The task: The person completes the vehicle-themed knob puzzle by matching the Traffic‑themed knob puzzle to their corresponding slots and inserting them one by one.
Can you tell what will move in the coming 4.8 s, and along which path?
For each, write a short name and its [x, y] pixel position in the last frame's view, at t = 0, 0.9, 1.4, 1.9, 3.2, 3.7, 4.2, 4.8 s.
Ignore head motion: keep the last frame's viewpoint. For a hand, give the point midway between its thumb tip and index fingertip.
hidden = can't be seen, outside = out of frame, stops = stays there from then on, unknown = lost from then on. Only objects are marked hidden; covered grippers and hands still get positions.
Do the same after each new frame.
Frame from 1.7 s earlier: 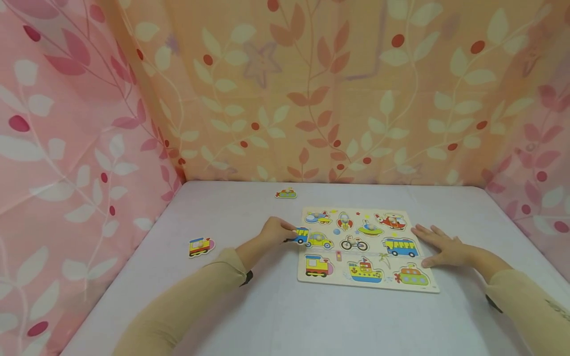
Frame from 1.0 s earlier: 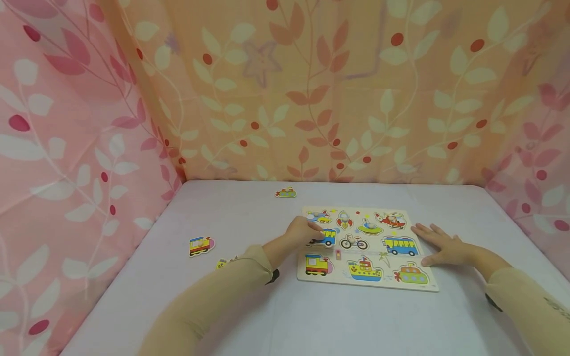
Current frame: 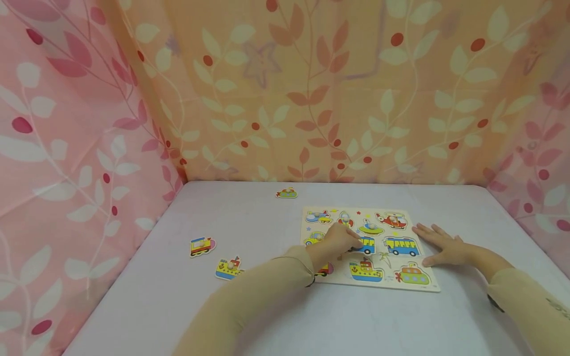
blue bus puzzle piece: [362, 245] [389, 246] [400, 246] hidden [406, 247] [401, 247] stops
left hand: [362, 246] [388, 247] [389, 244] unknown

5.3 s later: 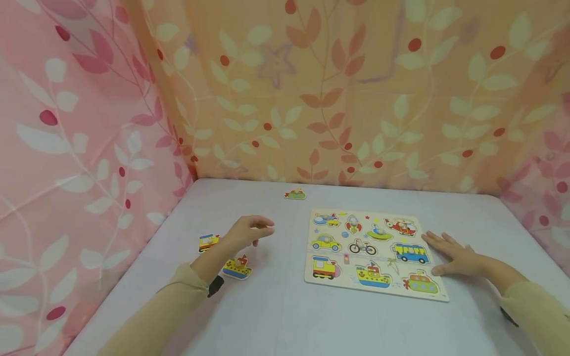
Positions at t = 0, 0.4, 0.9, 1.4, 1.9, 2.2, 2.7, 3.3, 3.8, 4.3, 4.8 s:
red and yellow train puzzle piece: [209, 242] [209, 242] [209, 242] [211, 242] [214, 241] [220, 241] [238, 244] [256, 252] [268, 258] [284, 264] [299, 267]
left hand: [271, 229] [238, 229] [216, 238] [209, 245] [211, 241] [218, 241] [236, 244] [254, 252] [267, 257] [284, 264] [299, 267]

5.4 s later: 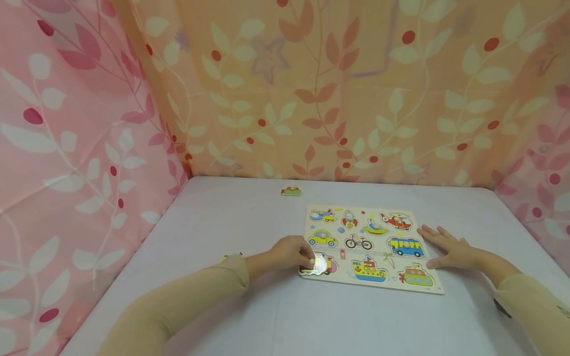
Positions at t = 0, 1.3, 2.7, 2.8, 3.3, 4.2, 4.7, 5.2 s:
yellow and blue ship puzzle piece: [233, 267] [233, 267] [233, 267] [233, 267] [234, 265] [249, 264] [269, 259] [290, 257]
left hand: [313, 267] [316, 260] [240, 261] [239, 262] [235, 264] [249, 261] [270, 257] [291, 254]

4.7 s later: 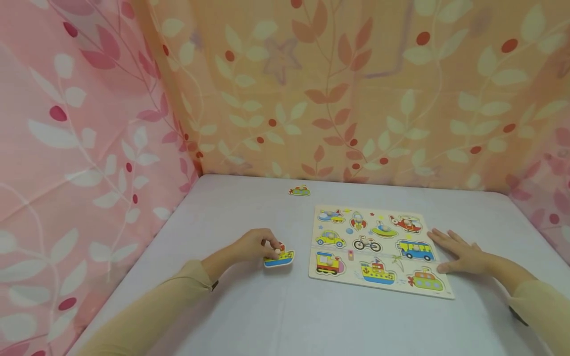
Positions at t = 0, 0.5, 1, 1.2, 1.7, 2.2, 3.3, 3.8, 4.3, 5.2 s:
yellow and blue ship puzzle piece: [278, 257] [298, 256] [324, 255] [333, 258] [355, 264] [369, 272] [379, 273] stops
left hand: [278, 255] [299, 253] [325, 254] [334, 256] [357, 261] [368, 271] [380, 274] [354, 240] [305, 204] [304, 190]

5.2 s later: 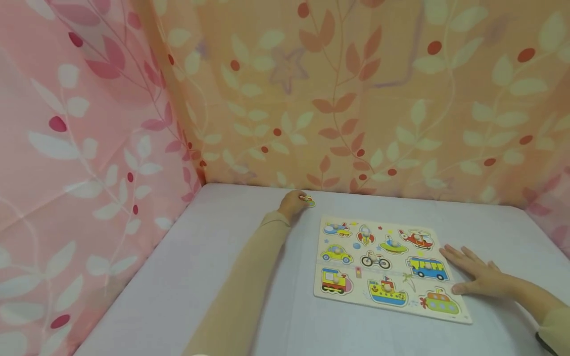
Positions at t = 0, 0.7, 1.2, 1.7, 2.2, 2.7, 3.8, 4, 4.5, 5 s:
green submarine puzzle piece: [305, 200] [306, 201] [308, 205] [313, 216] [326, 234] [336, 247] [366, 277] [376, 284] [397, 298] hidden
left hand: [308, 200] [305, 200] [308, 203] [313, 214] [325, 231] [335, 246] [366, 275] [374, 281] [394, 296] unknown

